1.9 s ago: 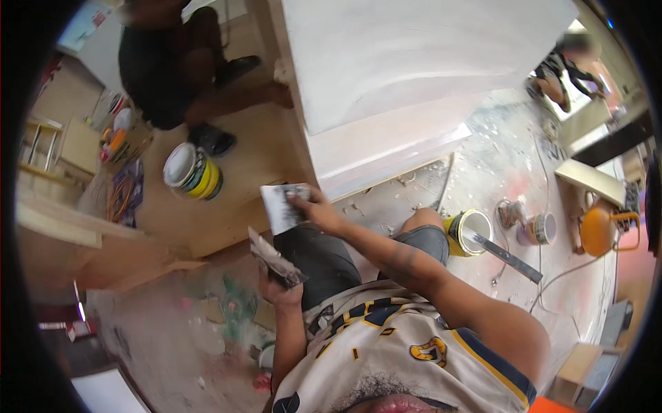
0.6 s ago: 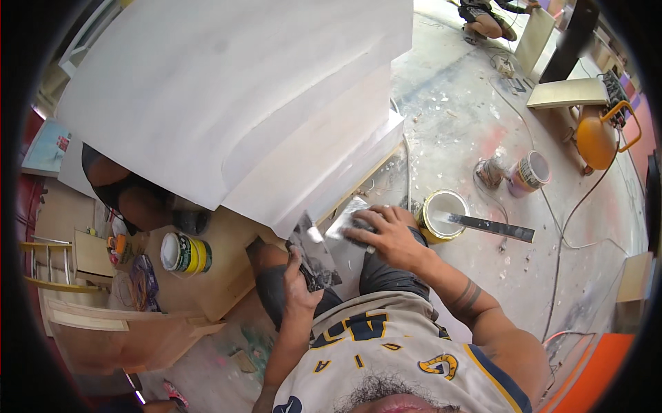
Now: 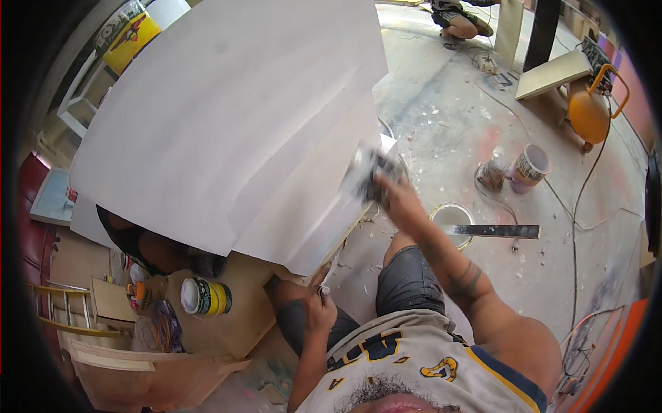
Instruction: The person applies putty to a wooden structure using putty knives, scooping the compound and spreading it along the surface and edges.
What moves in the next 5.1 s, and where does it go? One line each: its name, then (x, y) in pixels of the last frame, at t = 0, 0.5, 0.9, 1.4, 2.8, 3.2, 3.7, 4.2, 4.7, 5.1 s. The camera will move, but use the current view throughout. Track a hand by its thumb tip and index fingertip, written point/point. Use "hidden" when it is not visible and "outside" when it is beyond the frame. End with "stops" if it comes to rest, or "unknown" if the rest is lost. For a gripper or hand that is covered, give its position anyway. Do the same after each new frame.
small steel putty scraper: (370, 173) (390, 53) (395, 51) (397, 56) (324, 176) (368, 208) (383, 68) (317, 211) (372, 219) (359, 194)
wide putty-smeared steel scraper: (331, 268) (330, 282) (329, 282) (328, 282) (334, 246) (329, 236) (341, 269) (324, 265) (308, 258) (334, 263)
left hand: (325, 286)/(326, 270) (318, 289)/(326, 289) (314, 290)/(323, 290) (315, 290)/(322, 289) (322, 245)/(330, 239) (317, 231)/(330, 219) (320, 262)/(333, 254) (310, 264)/(321, 256) (296, 276)/(295, 266) (327, 275)/(333, 255)
right hand: (379, 174)/(372, 165) (391, 62)/(391, 53) (397, 62)/(395, 49) (398, 63)/(397, 55) (338, 190)/(323, 171) (394, 209)/(364, 199) (385, 79)/(383, 64) (341, 222)/(314, 202) (377, 226)/(371, 218) (371, 192)/(362, 186)

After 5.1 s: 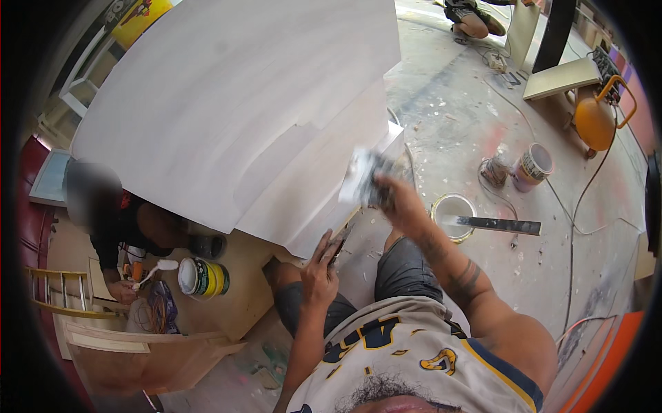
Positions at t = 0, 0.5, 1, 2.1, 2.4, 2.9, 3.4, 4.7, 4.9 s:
small steel putty scraper: (366, 178) (402, 58) (407, 49) (310, 128) (264, 186) (257, 268) (347, 238) (293, 142) (260, 182)
wide putty-smeared steel scraper: (337, 246) (343, 259) (347, 262) (337, 261) (328, 262) (295, 280) (312, 271) (337, 264) (338, 265)
left hand: (329, 258)/(337, 238) (334, 269)/(339, 271) (338, 270)/(343, 274) (313, 263)/(326, 255) (308, 262)/(321, 254) (281, 275)/(288, 270) (293, 267)/(304, 254) (320, 262)/(330, 254) (319, 262)/(330, 255)
right hand: (378, 176)/(369, 170) (402, 66)/(405, 55) (408, 57)/(407, 49) (311, 143)/(311, 122) (272, 198)/(264, 175) (278, 273)/(250, 258) (377, 248)/(341, 238) (299, 155)/(292, 135) (278, 198)/(256, 176)

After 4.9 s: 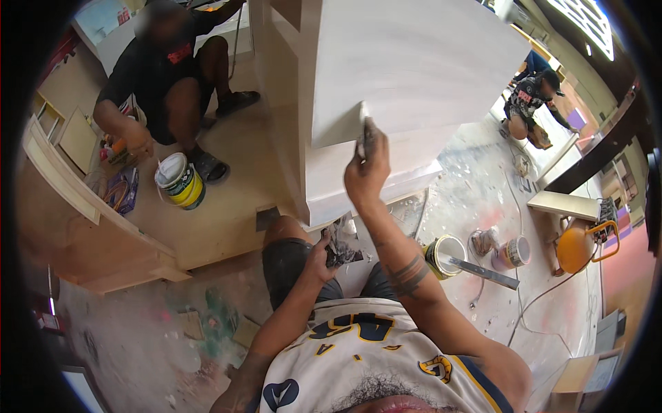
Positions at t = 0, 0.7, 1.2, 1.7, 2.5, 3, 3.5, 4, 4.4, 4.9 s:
small steel putty scraper: (365, 127) (339, 261) (402, 214) (395, 234) (506, 113) (509, 104) (511, 96) (484, 116) (483, 103) (498, 123)
wide putty-smeared steel scraper: (343, 243) (335, 225) (346, 248) (346, 219) (373, 238) stops
left hand: (329, 231)/(340, 230) (333, 253)/(341, 238) (333, 236)/(347, 232) (329, 209)/(339, 203) (364, 237)/(362, 244) (368, 235)/(367, 245) (362, 238)/(359, 245) (364, 238)/(362, 246) stops
right hand: (365, 150)/(369, 121) (361, 266)/(342, 254) (414, 212)/(406, 216) (400, 231)/(392, 234) (504, 124)/(506, 116) (526, 70)/(530, 58) (507, 103)/(512, 92) (485, 127)/(488, 112) (481, 116)/(488, 100) (501, 135)/(502, 117)

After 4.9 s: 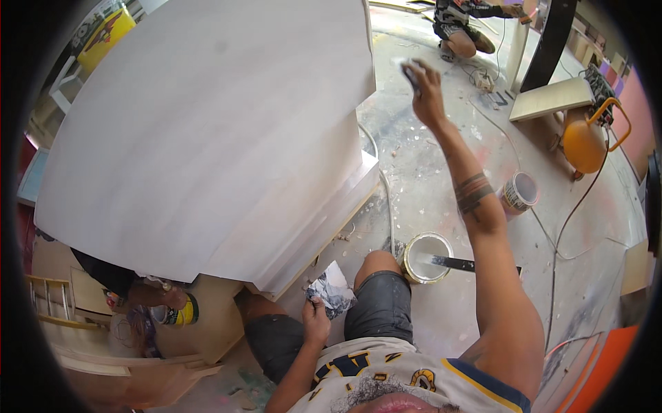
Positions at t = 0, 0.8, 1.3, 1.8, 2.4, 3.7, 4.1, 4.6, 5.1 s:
small steel putty scraper: (408, 73) (369, 8) (388, 109) (332, 307) (341, 314) (366, 257) (417, 257) (392, 292) (378, 327)
wide putty-smeared steel scraper: (331, 289) (328, 291) (334, 292) (324, 315) (330, 329) (316, 343) (305, 323) (306, 295) (297, 358)
left hand: (316, 296)/(325, 297) (313, 295)/(324, 291) (312, 293)/(326, 288) (327, 316)/(331, 304) (305, 321)/(320, 310) (297, 322)/(313, 322) (283, 305)/(302, 305) (283, 288)/(294, 285) (269, 356)/(281, 342)
right hand: (421, 85)/(406, 64) (403, 12)/outside (407, 117)/(385, 103) (358, 321)/(328, 318) (354, 329)/(332, 329) (370, 259)/(364, 257) (411, 282)/(415, 264) (385, 307)/(393, 279) (406, 337)/(367, 332)

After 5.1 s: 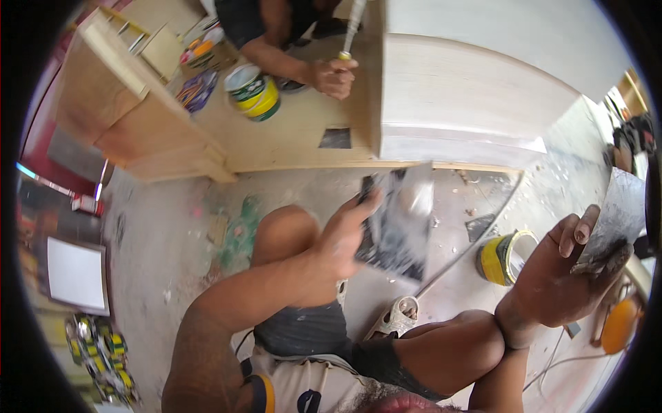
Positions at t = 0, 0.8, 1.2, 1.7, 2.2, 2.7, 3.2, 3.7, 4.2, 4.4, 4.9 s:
small steel putty scraper: (614, 220) (586, 195) (534, 139) (474, 151) (416, 201) (438, 177) (409, 208) (432, 205) (393, 237) (417, 220) (393, 248)
wide putty-smeared steel scraper: (396, 221) (320, 108) (314, 106) (340, 137) (373, 175) (374, 210) (373, 212) (376, 210) (357, 194) (367, 206) (356, 200)
left hand: (374, 187)/(394, 188) (239, 86)/(300, 70) (244, 85)/(280, 59) (316, 118)/(336, 114) (357, 161)/(368, 159) (367, 192)/(378, 191) (363, 192)/(379, 192) (364, 190)/(373, 195) (339, 176)/(348, 173) (358, 186)/(374, 189) (351, 182)/(363, 184)
right hand: (614, 253)/(604, 219) (591, 220)/(578, 186) (555, 162)/(533, 133) (505, 158)/(493, 146) (422, 198)/(423, 196) (441, 187)/(437, 182) (415, 228)/(399, 206) (444, 202)/(440, 199) (401, 229)/(396, 220) (426, 213)/(422, 207) (397, 242)/(397, 238)

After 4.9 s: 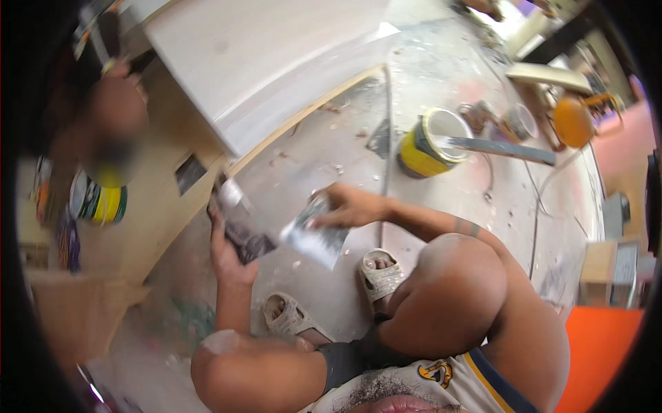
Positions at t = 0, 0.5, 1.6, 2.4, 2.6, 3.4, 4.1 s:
small steel putty scraper: (316, 231) (298, 210) (457, 158) (472, 176) (478, 183) (463, 162) (472, 161)
wide putty-smeared steel scraper: (240, 220) (258, 202) (286, 218) stops
left hand: (220, 208)/(233, 198) (240, 199)/(251, 193) (261, 208)/(273, 201) stops
right hand: (313, 224)/(311, 217) (314, 228)/(289, 214) (462, 150)/(464, 154) (475, 169)/(475, 175) (482, 170)/(480, 177) (470, 174)/(463, 167) (475, 174)/(470, 165)

